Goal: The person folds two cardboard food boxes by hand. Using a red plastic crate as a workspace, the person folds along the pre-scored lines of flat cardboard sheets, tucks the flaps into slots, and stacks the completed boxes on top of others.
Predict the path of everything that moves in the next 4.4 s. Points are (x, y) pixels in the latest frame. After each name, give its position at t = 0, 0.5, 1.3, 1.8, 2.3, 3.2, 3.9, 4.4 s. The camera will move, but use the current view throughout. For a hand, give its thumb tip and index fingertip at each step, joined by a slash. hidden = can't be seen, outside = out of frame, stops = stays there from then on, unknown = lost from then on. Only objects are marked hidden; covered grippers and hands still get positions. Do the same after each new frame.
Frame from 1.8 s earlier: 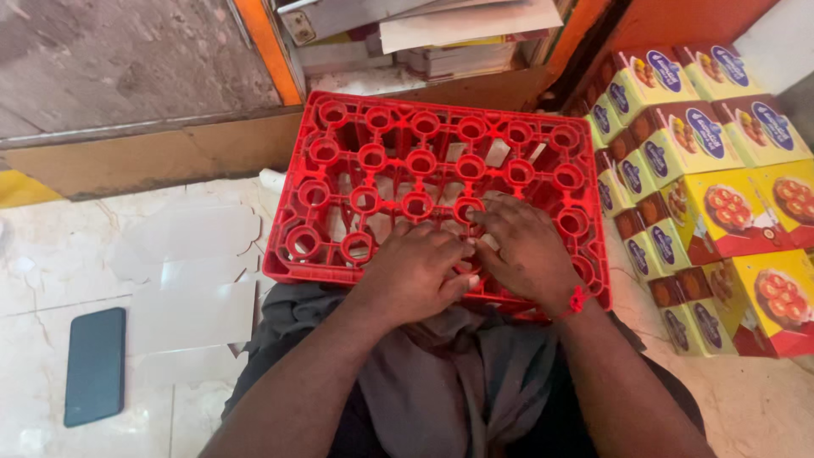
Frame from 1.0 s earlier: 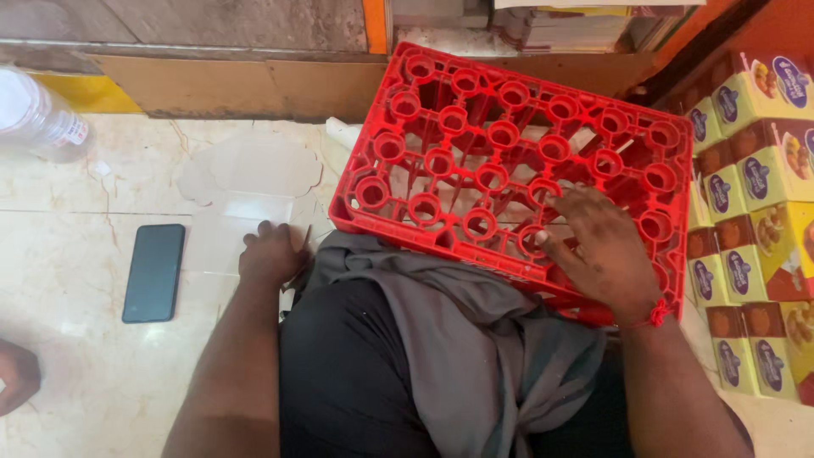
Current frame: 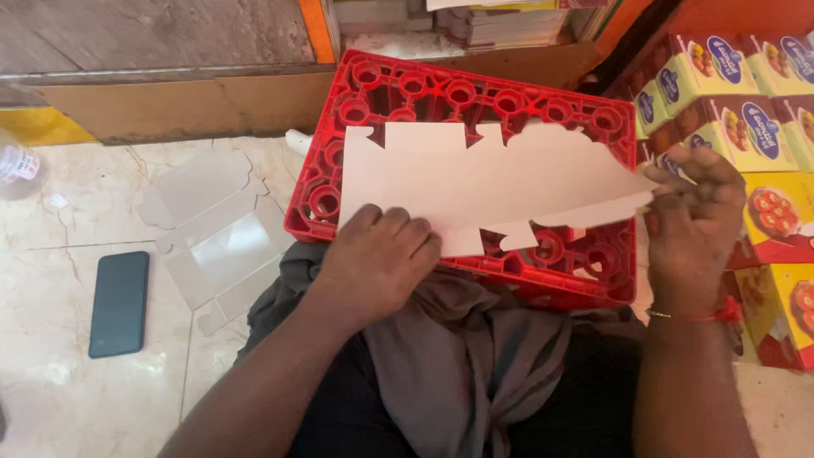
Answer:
white die-cut cardboard box blank with red and yellow printed flaps: (483, 186) (495, 199) (484, 195) (530, 170) (524, 166) (498, 133) (492, 134) (489, 139)
left hand: (429, 262)/(432, 239) (447, 264)/(456, 241) (422, 226)/(396, 183) (492, 290)/(488, 256) (485, 269)/(470, 270) (512, 295)/(496, 231) (488, 279)/(474, 232) (493, 295)/(470, 237)
right hand: (667, 197)/(695, 167) (582, 282)/(587, 212) (557, 280)/(571, 251) (544, 264)/(559, 226) (546, 284)/(543, 245) (499, 273)/(516, 219) (539, 251)/(542, 215) (494, 286)/(491, 228)

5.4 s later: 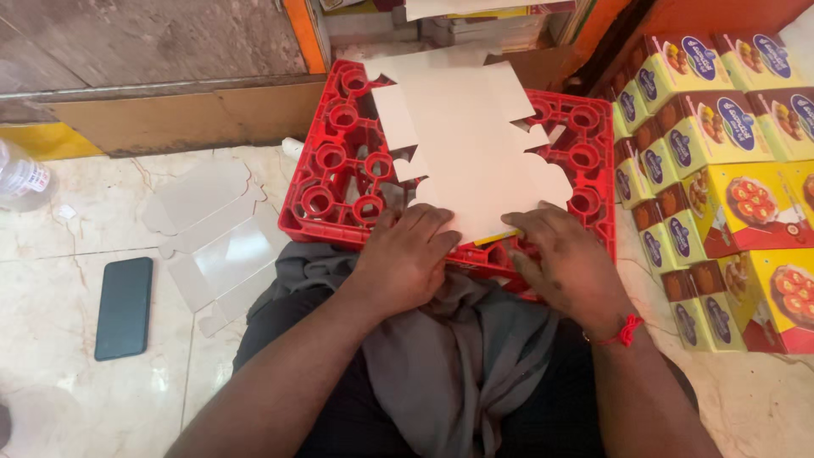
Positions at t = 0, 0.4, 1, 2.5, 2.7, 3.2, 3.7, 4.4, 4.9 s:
white die-cut cardboard box blank with red and yellow printed flaps: (468, 148) (421, 175) (419, 162) (406, 177) (401, 174) (419, 183) (422, 188) (422, 184) (425, 168)
left hand: (439, 260)/(453, 236) (453, 284)/(472, 259) (453, 260)/(458, 248) (440, 204)/(441, 178) (436, 201)/(442, 180) (441, 208)/(452, 189) (441, 210)/(456, 189) (452, 211)/(441, 174) (458, 262)/(440, 229)
right hand: (510, 256)/(510, 219) (528, 239)/(525, 226) (496, 269)/(497, 249) (457, 264)/(443, 225) (437, 258)/(448, 191) (480, 245)/(501, 199) (454, 265)/(478, 204) (472, 251)/(492, 202) (469, 271)/(480, 208)

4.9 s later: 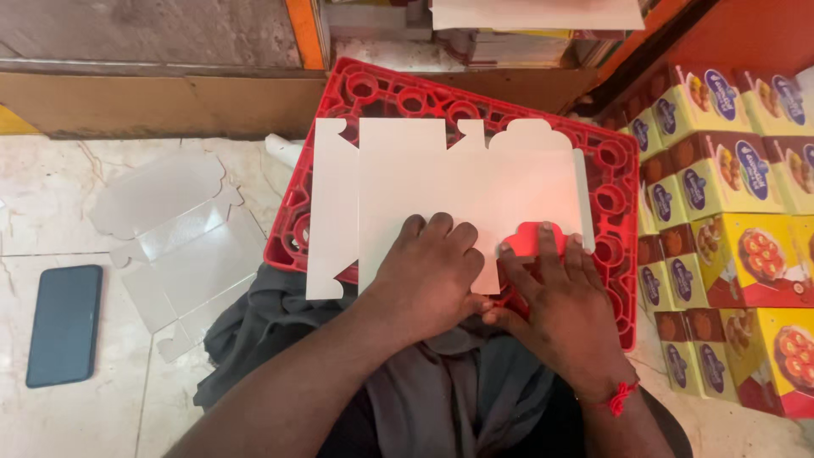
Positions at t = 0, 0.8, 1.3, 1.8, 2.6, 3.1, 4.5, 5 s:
white die-cut cardboard box blank with red and yellow printed flaps: (448, 204) (449, 215) (447, 206) (450, 202) (451, 204) (451, 204) (522, 202) (521, 198)
left hand: (479, 309)/(462, 272) (470, 286)/(470, 275) (464, 248)/(477, 217) (455, 252)/(461, 208) (453, 257)/(459, 214) (453, 255)/(455, 214) (448, 289)/(455, 253) (462, 239)/(463, 224)
right hand: (487, 316)/(504, 250) (497, 310)/(520, 253) (490, 309)/(516, 254) (468, 309)/(480, 249) (440, 317)/(463, 230) (498, 284)/(532, 224) (513, 275)/(527, 240) (527, 258)/(534, 229)

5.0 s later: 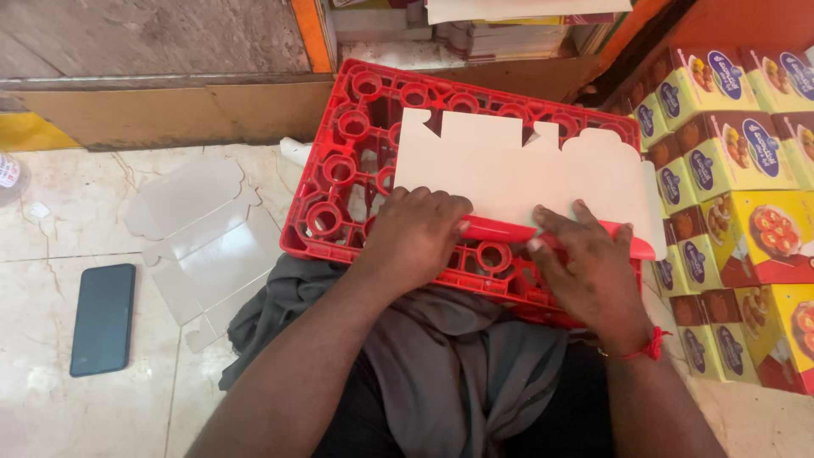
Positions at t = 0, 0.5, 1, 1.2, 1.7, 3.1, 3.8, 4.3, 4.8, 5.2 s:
white die-cut cardboard box blank with red and yellow printed flaps: (524, 184) (526, 181) (527, 182) (529, 181) (531, 186) (555, 180) (554, 182) (546, 182) (536, 190) (523, 185)
left hand: (464, 228)/(465, 212) (463, 220)/(452, 203) (443, 228)/(424, 183) (440, 231)/(427, 183) (448, 235)/(438, 189) (450, 223)/(459, 196) (466, 252)/(454, 235) (485, 245)/(463, 241) (469, 242)/(436, 227) (494, 254)/(461, 242)
right hand: (532, 246)/(540, 216) (467, 300)/(487, 236) (467, 297)/(489, 232) (457, 302)/(489, 229) (441, 303)/(466, 226) (479, 288)/(504, 226) (488, 284)/(508, 231) (521, 244)/(520, 233) (513, 264)/(524, 239) (602, 227)/(630, 215)

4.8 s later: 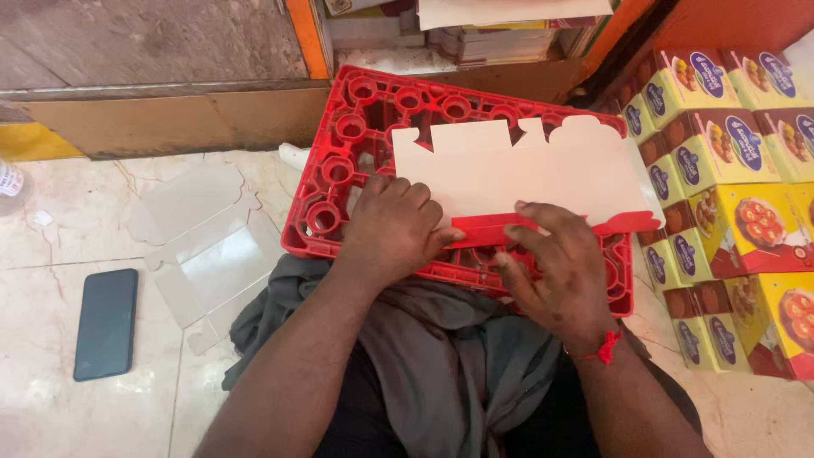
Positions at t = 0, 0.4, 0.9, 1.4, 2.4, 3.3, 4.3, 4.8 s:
white die-cut cardboard box blank with red and yellow printed flaps: (524, 183) (512, 180) (483, 204) (472, 223) (563, 212) (551, 213) (540, 211) (535, 205)
left hand: (461, 236)/(430, 222) (485, 245)/(453, 235) (455, 204)/(436, 182) (473, 234)/(451, 224) (482, 276)/(478, 266) (480, 231)/(482, 208) (430, 230)/(428, 174) (428, 228)/(427, 183)
right hand: (503, 256)/(513, 230) (589, 219)/(616, 208) (512, 311)/(499, 262) (512, 289)/(495, 254) (541, 252)/(538, 230) (501, 273)/(512, 246) (440, 297)/(466, 229) (436, 296)/(448, 227)

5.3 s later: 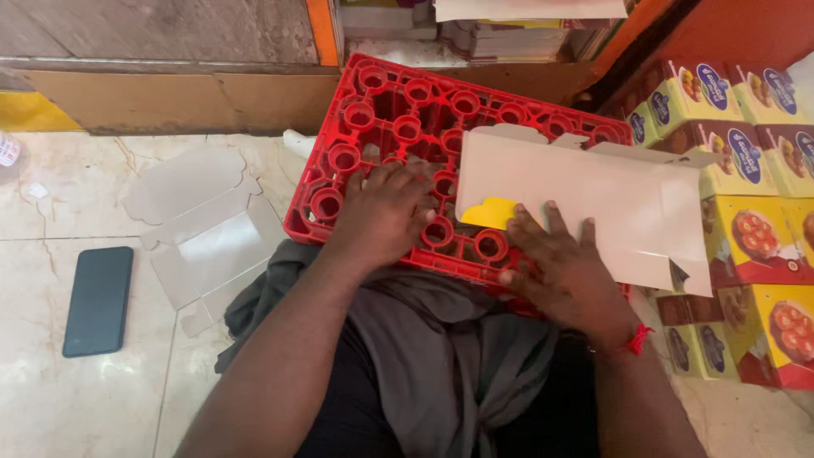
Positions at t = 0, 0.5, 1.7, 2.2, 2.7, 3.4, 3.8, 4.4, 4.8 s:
white die-cut cardboard box blank with red and yellow printed flaps: (580, 206) (547, 206) (549, 207) (539, 195) (522, 186) (516, 180) (517, 179) (512, 176) (511, 177)
left hand: (429, 215)/(428, 185) (506, 281)/(512, 222) (494, 290)/(499, 232) (513, 299)/(511, 231) (506, 281)/(493, 220) (509, 269)/(491, 214) (505, 261)/(483, 218) (501, 269)/(484, 218) (509, 267)/(475, 226)
right hand: (504, 279)/(513, 228) (486, 292)/(502, 221) (531, 247)/(536, 229) (510, 294)/(521, 226) (530, 273)/(542, 225) (544, 260)/(542, 235) (550, 239)/(565, 226) (515, 247)/(532, 221) (509, 261)/(509, 215)

